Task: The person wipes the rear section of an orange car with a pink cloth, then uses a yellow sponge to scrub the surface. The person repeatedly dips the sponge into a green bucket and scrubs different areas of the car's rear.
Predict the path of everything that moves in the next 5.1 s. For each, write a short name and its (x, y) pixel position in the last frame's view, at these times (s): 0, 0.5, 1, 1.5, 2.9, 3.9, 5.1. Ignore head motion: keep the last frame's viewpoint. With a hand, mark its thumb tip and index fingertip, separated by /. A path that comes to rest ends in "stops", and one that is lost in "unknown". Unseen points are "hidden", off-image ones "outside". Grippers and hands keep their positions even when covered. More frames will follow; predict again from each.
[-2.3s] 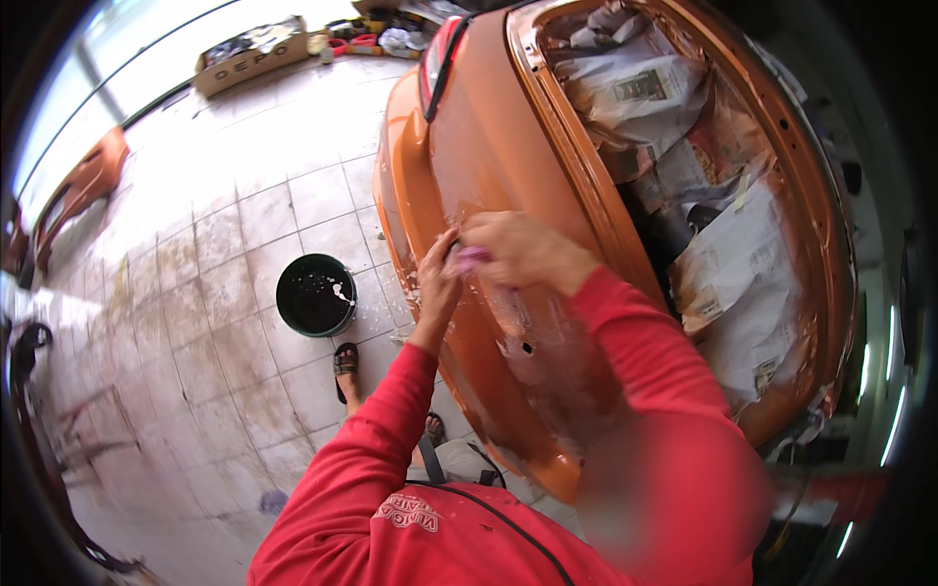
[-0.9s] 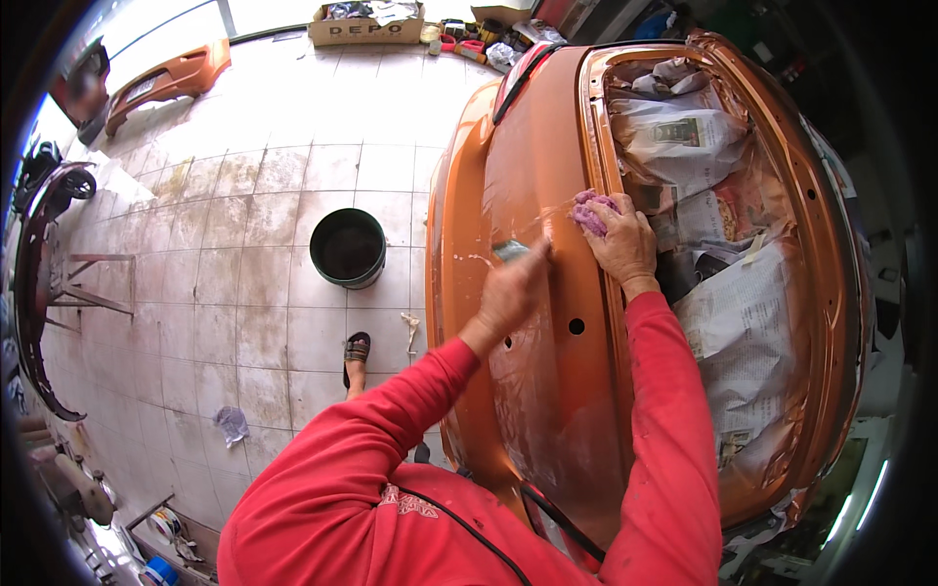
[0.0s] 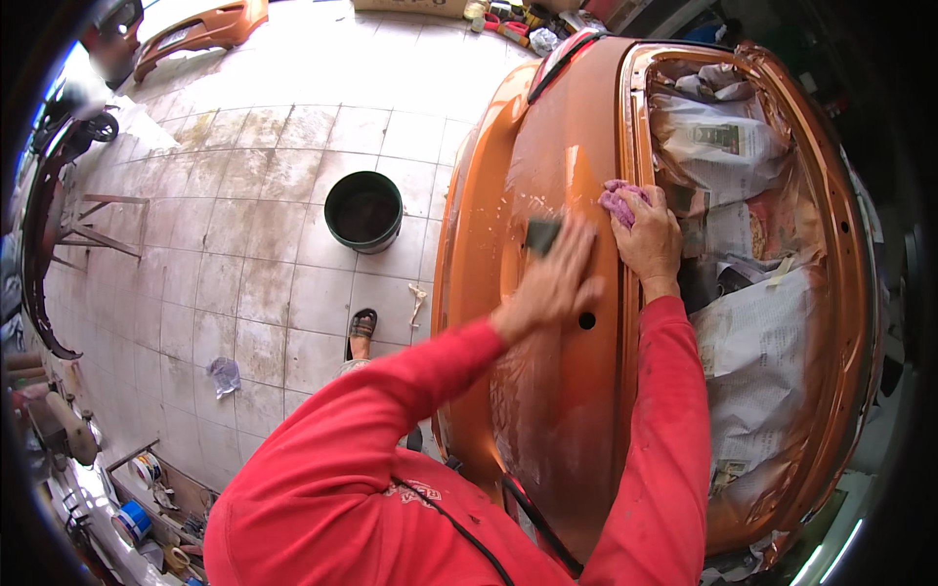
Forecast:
pink cloth: (621, 202) (624, 202) (626, 206) (624, 204) (621, 198) (609, 184) (638, 210)
gray-green sanding pad: (547, 236) (548, 230) (549, 224) (549, 218) (542, 201) (507, 168) (544, 228)
left hand: (597, 281)/(580, 225) (568, 208)/(571, 176) (558, 226)/(587, 197) (605, 269)/(584, 209) (605, 253)/(587, 195) (561, 190)/(556, 168) (584, 224)/(567, 194)

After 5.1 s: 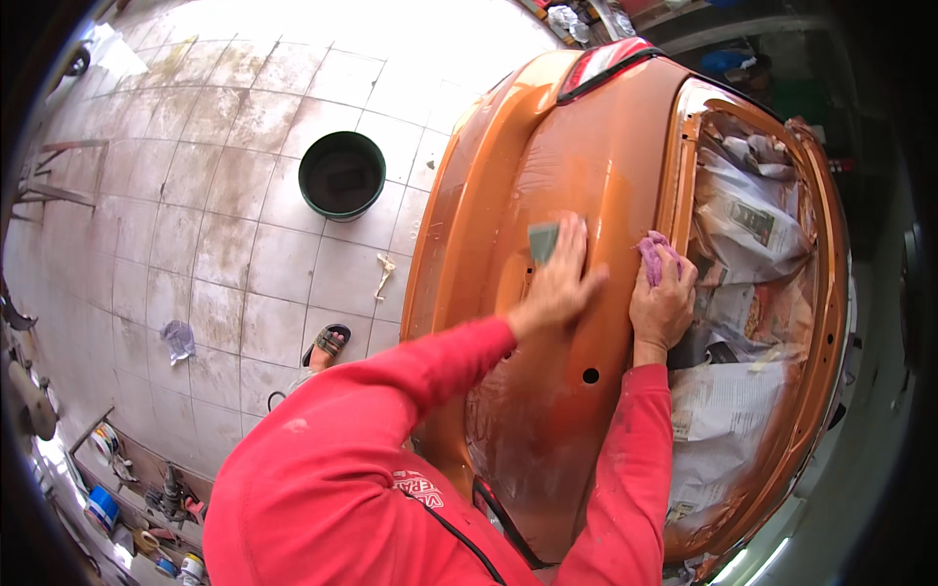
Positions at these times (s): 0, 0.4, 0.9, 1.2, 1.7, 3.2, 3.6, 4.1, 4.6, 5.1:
pink cloth: (654, 256) (661, 258) (663, 257) (655, 244) (659, 254) (660, 262) (657, 255) (649, 256) (651, 253) (666, 184)
gray-green sanding pad: (547, 242) (478, 297) (463, 351) (482, 212) (551, 275) (534, 273) (524, 271) (535, 295) (571, 251) (585, 147)
left hand: (590, 248)/(578, 210) (528, 303)/(502, 267) (513, 347)/(484, 310) (540, 202)/(507, 189) (598, 277)/(565, 241) (580, 294)/(560, 245) (579, 288)/(548, 239) (579, 340)/(571, 272) (602, 296)/(611, 240) (618, 190)/(624, 146)
right hand: (644, 258)/(658, 241) (652, 261)/(665, 244) (655, 263)/(668, 245) (650, 251)/(662, 233) (652, 255)/(666, 241) (649, 262)/(664, 246) (651, 262)/(664, 245) (634, 255)/(657, 251) (646, 243)/(658, 250) (657, 183)/(664, 167)

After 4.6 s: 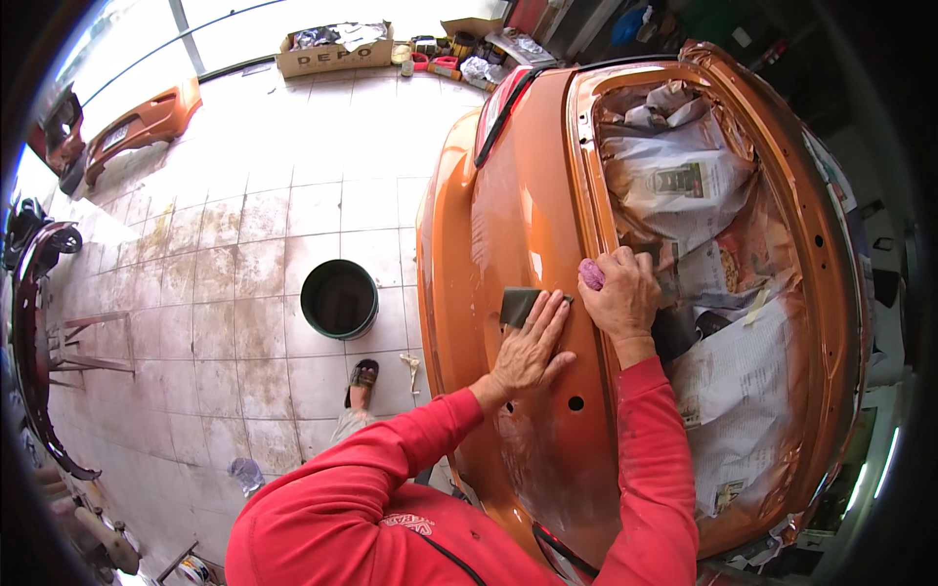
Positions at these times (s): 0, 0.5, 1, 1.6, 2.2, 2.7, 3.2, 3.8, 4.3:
pink cloth: (591, 274) (581, 203) (571, 204) (543, 180) (565, 186) (564, 184) (569, 181) (586, 188) (585, 184)
gray-green sanding pad: (522, 306) (502, 208) (491, 185) (455, 151) (464, 172) (454, 174) (444, 192) (453, 240) (451, 211)
left hand: (568, 331)/(553, 280) (546, 230)/(533, 188) (542, 220)/(531, 178) (509, 175)/(507, 152) (519, 194)/(510, 172) (503, 187)/(494, 169) (495, 194)/(482, 177) (489, 244)/(477, 227) (490, 210)/(478, 195)
right hand: (581, 268)/(596, 268) (573, 206)/(573, 188) (565, 206)/(563, 192) (544, 186)/(548, 179) (565, 188)/(560, 184) (561, 185)/(555, 180) (571, 187)/(564, 181) (582, 191)/(576, 186) (581, 190)/(576, 185)

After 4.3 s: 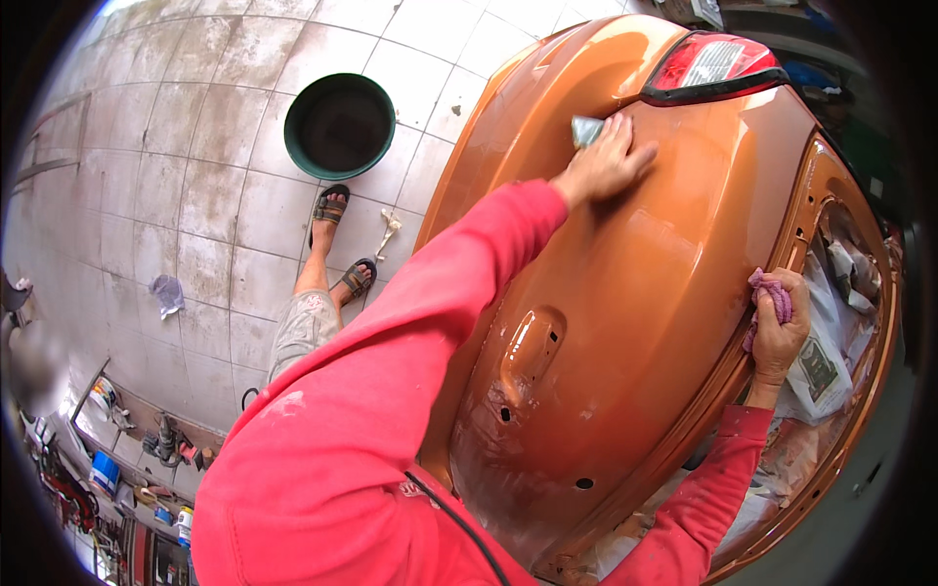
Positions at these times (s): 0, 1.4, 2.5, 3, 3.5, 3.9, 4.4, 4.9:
pink cloth: (771, 297) (763, 311) (762, 305) (759, 296) (769, 294) (768, 275) (773, 297) (776, 300)
gray-green sanding pad: (589, 132) (591, 241) (629, 265) (577, 337) (533, 282) (520, 272) (495, 327) (482, 338)
left hand: (637, 174)/(636, 144) (633, 294)/(642, 232) (662, 319)/(675, 251) (599, 410)/(621, 331) (578, 331)/(581, 276) (592, 306)/(565, 253) (542, 365)/(527, 303) (532, 372)/(520, 310)
right hand: (761, 295)/(764, 289) (760, 307)/(764, 299) (756, 297)/(759, 293) (755, 292)/(757, 286) (762, 285)/(763, 276) (761, 276)/(762, 268) (767, 286)/(767, 277) (771, 294)/(771, 285)

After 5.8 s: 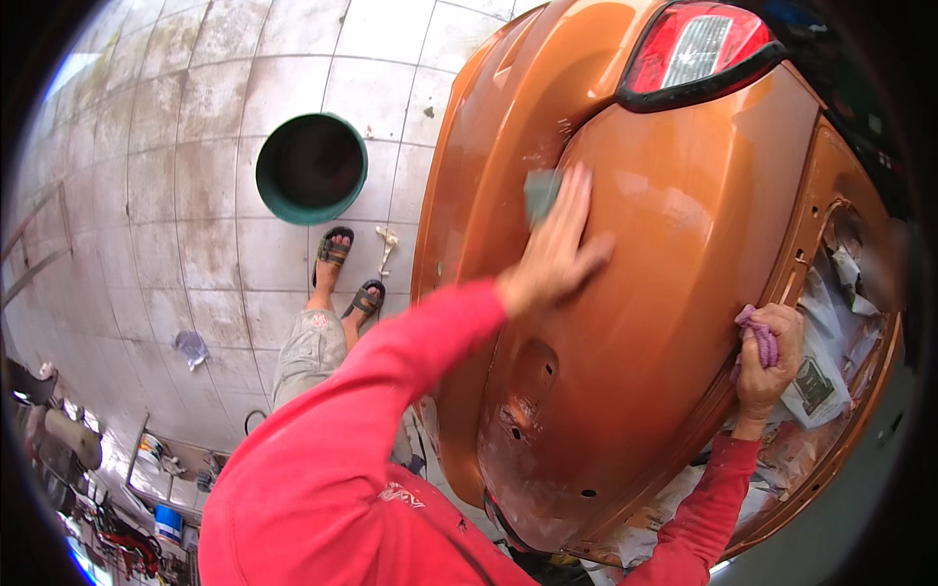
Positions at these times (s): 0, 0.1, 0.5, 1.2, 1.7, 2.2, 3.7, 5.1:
pink cloth: (758, 334) (757, 338) (756, 333) (755, 301) (661, 453) (661, 444) (667, 441) (677, 448)
gray-green sanding pad: (545, 195) (519, 312) (566, 200) (548, 411) (536, 440) (525, 464) (508, 440) (483, 380)
left hand: (603, 261)/(577, 188) (578, 363)/(562, 284) (622, 278)/(603, 199) (580, 461)/(591, 402) unknown
right hand: (752, 326)/(758, 319) (751, 329)/(757, 322) (749, 325)/(757, 316) (746, 291)/(758, 286) (655, 443)/(665, 450) (655, 437)/(666, 442) (660, 432)/(670, 438) (667, 434)/(674, 444)

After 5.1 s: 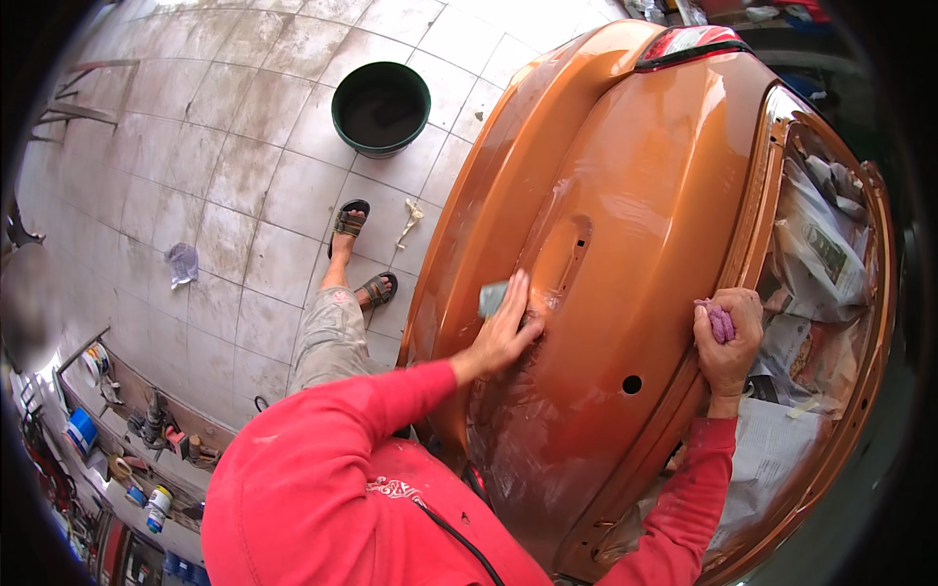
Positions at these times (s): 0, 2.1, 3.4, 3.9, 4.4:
pink cloth: (718, 321) (713, 301) (704, 311) (700, 300) (394, 181)
gray-green sanding pad: (495, 299) (511, 180) (584, 206) (642, 132) hidden
left hand: (544, 314)/(525, 266) (555, 197)/(544, 158) (633, 257)/(624, 193) (656, 105)/(650, 117) (402, 175)/(405, 163)
right hand: (705, 308)/(715, 312) (697, 291)/(709, 293) (694, 301)/(706, 303) (688, 286)/(702, 288) (529, 203)/(598, 156)

